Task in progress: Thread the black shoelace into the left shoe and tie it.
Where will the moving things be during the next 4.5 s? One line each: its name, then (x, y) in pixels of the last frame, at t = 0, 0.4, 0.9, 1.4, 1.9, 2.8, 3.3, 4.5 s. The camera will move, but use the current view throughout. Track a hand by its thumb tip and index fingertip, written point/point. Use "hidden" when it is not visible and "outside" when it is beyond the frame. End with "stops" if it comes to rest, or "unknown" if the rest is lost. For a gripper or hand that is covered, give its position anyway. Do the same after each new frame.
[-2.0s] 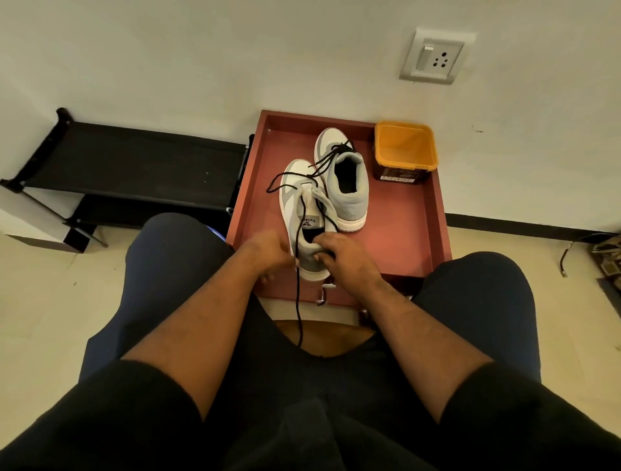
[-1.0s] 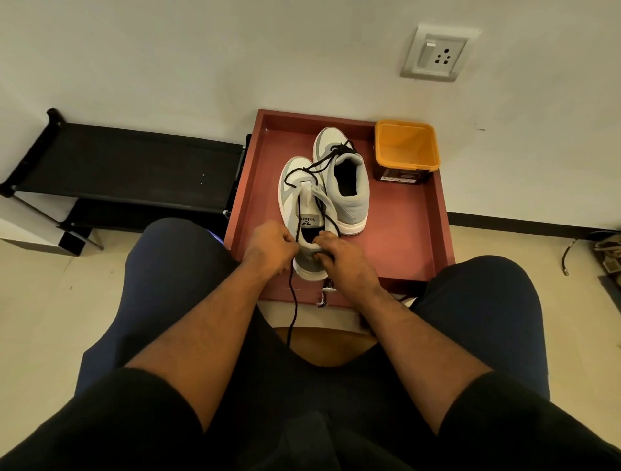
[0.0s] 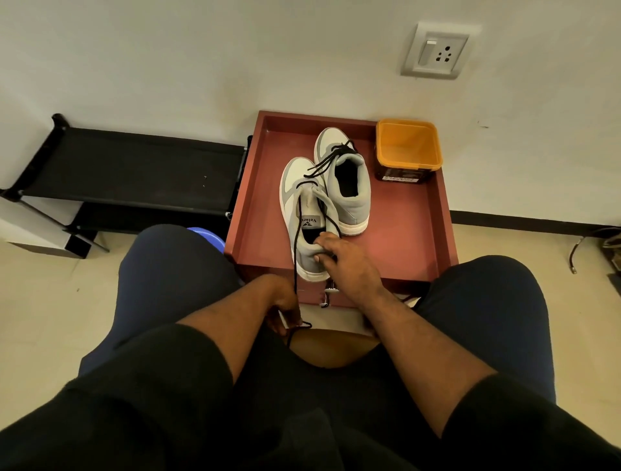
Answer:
grey and white left sneaker: (308, 218) (308, 218) (310, 226) (310, 236) (311, 234) (309, 237) (305, 236) (312, 245)
loose black shoelace: (296, 243) (301, 245) (298, 242) (292, 254) (291, 253) (292, 251) (294, 253) (356, 219)
left hand: (299, 321)/(290, 323) (288, 288)/(282, 278) (298, 269)/(294, 272) (307, 208)/(300, 193) (309, 199)/(304, 196) (298, 204)/(299, 207) (302, 200)/(301, 194) (316, 230)/(318, 187)
right hand: (317, 256)/(315, 237) (318, 257)/(314, 240) (315, 271)/(311, 258) (314, 221)/(321, 206) (329, 209)/(326, 215) (318, 219)/(324, 203) (302, 219)/(313, 220) (392, 231)/(386, 233)

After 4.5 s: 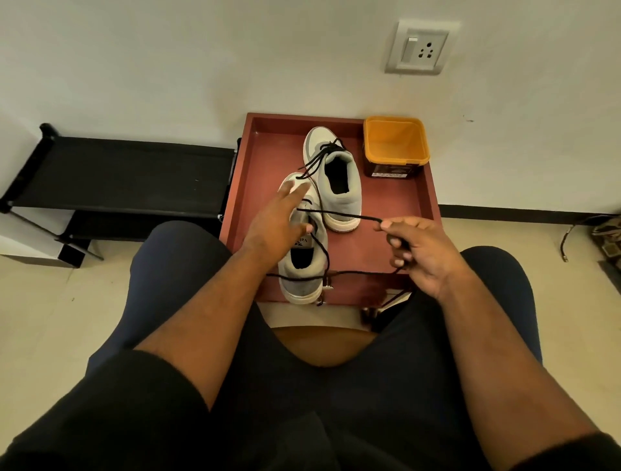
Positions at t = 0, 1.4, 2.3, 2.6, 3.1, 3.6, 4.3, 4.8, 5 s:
grey and white left sneaker: (304, 243) (300, 239) (300, 239) (298, 237) (287, 253) stops
loose black shoelace: (344, 215) (318, 221) (310, 231) (297, 203) (295, 223) (297, 229) (297, 238) stops
left hand: (306, 227)/(307, 185) (293, 219)/(296, 224) (290, 196)/(293, 194) (294, 207)/(300, 206) (289, 224)/(293, 229) (286, 224)/(293, 228) (289, 226)/(290, 225) (291, 227)/(291, 228) (287, 230)/(285, 224)
right hand: (381, 225)/(375, 227) (353, 229)/(352, 229) (322, 196)/(321, 200) (313, 210)/(308, 215) (299, 221)/(289, 222) (301, 223)/(289, 224) (300, 223)/(295, 221) (294, 222)/(292, 224) (295, 220)/(292, 223)

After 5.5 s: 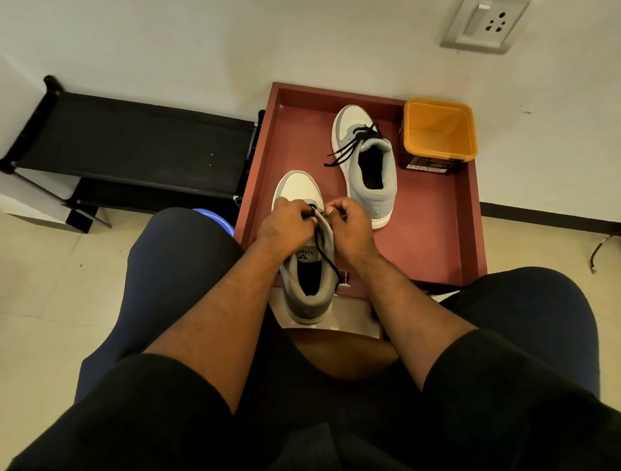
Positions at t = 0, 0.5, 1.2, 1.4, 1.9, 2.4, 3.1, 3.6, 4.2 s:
grey and white left sneaker: (307, 250) (310, 245) (308, 245) (308, 244) (314, 247) (317, 260) (314, 272) (314, 272) (308, 253)
loose black shoelace: (318, 238) (352, 174) (324, 202) (356, 177) (335, 204) (335, 210) (338, 226) (340, 228) (331, 209)
left hand: (312, 220)/(313, 215) (296, 224)/(295, 187) (294, 223)/(291, 186) (291, 222)/(288, 184) (309, 212)/(290, 192) (311, 244)/(308, 225) (342, 251)/(342, 259) (340, 250)/(340, 251) (300, 212)/(289, 206)
right hand: (329, 209)/(323, 210) outside (342, 193)/(334, 192) (458, 114)/(447, 115) (339, 258)/(340, 243) (345, 251)/(353, 272) (347, 260)/(341, 233) (335, 263)/(329, 238) (324, 228)/(322, 226)

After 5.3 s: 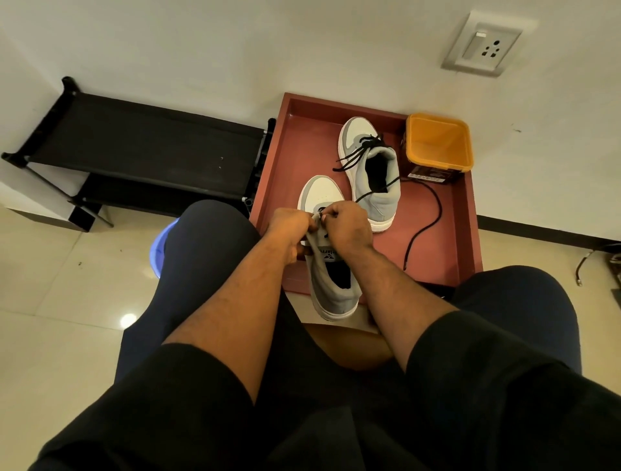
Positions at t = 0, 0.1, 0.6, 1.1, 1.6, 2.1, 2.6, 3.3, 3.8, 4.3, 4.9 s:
grey and white left sneaker: (328, 250) (327, 250) (332, 251) (333, 250) (335, 249) stops
loose black shoelace: (361, 198) (360, 199) (324, 213) (316, 216) (328, 212) (324, 214) (336, 204) (346, 214) (358, 213) (364, 211) (363, 211)
left hand: (313, 232)/(322, 223) (314, 234)/(323, 224) (308, 213)/(315, 214) (262, 160)/(263, 143) (306, 186)/(314, 184) (312, 172)/(318, 171) (297, 175)/(281, 176) (344, 222)/(349, 193) (339, 212)/(342, 213) (349, 223)/(352, 229) (349, 222)/(351, 221)
right hand: (328, 215)/(321, 216) (329, 215)/(320, 220) (336, 222)/(325, 220) (350, 223)/(335, 213) (349, 243)/(355, 209) (360, 224)/(358, 221) (367, 231)/(368, 222) (368, 227)/(367, 224) (346, 229)/(347, 223) (361, 226)/(352, 223) (360, 225)/(353, 225)

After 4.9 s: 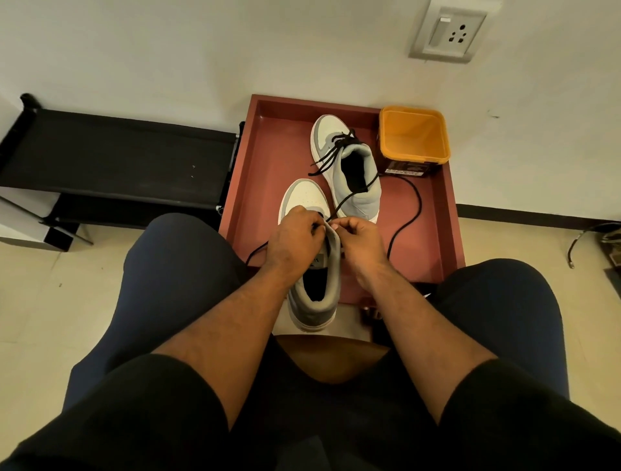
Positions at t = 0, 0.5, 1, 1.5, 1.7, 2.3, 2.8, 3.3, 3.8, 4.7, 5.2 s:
loose black shoelace: (336, 212) (349, 205) (333, 214) (368, 220) (336, 226) (331, 220) (367, 225) (325, 225) (340, 242) (328, 222) (318, 218)
left hand: (322, 224)/(325, 223) (323, 222)/(323, 207) (321, 223)/(322, 208) (319, 223)/(319, 208) (320, 224)/(321, 207) (305, 210)/(297, 190) (333, 213)/(366, 227) (319, 230)/(325, 247) (324, 233)/(323, 234) (311, 239)/(305, 227) (306, 246)/(313, 234)
right hand: (334, 226)/(327, 227) (411, 142)/(410, 142) (350, 223)/(341, 207) (448, 203)/(452, 194) (356, 224)/(350, 204) (349, 214)/(346, 211) (368, 199)/(360, 183) (336, 239)/(335, 199) (325, 246)/(337, 198) (343, 220)/(331, 213) (316, 223)/(314, 223)

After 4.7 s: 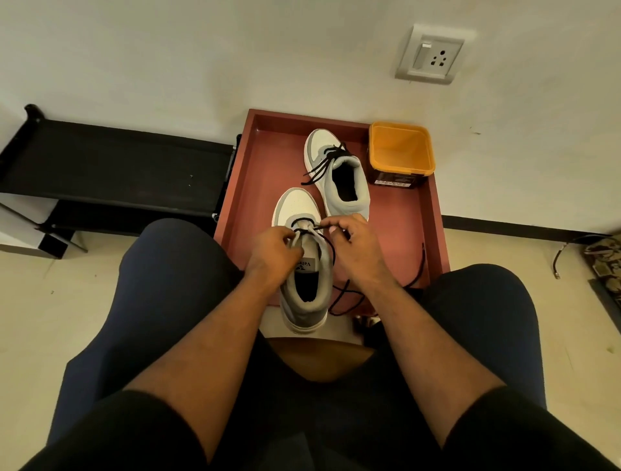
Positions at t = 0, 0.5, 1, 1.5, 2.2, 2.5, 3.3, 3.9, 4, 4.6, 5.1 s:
loose black shoelace: (318, 228) (309, 225) (302, 231) (286, 236) (287, 228) (312, 234) (310, 233) (289, 226) (291, 230) (297, 228) (329, 232)
left hand: (302, 245)/(296, 234) (298, 251)/(305, 240) (284, 230)/(292, 233) (171, 179)/(146, 162) (208, 174)/(194, 157) (287, 239)/(296, 232) (275, 222)/(276, 222) (271, 192)/(270, 182) (288, 199)/(286, 188) (294, 196)/(285, 183) (316, 225)/(317, 226)
right hand: (332, 227)/(321, 220) (307, 230)/(305, 230) (305, 236)/(302, 232) (327, 246)/(336, 218) (330, 244)/(335, 248) (330, 244)/(328, 224) (348, 241)/(346, 241) (300, 248)/(297, 231) (296, 250)/(297, 224) (297, 253)/(296, 243) (342, 236)/(340, 236)

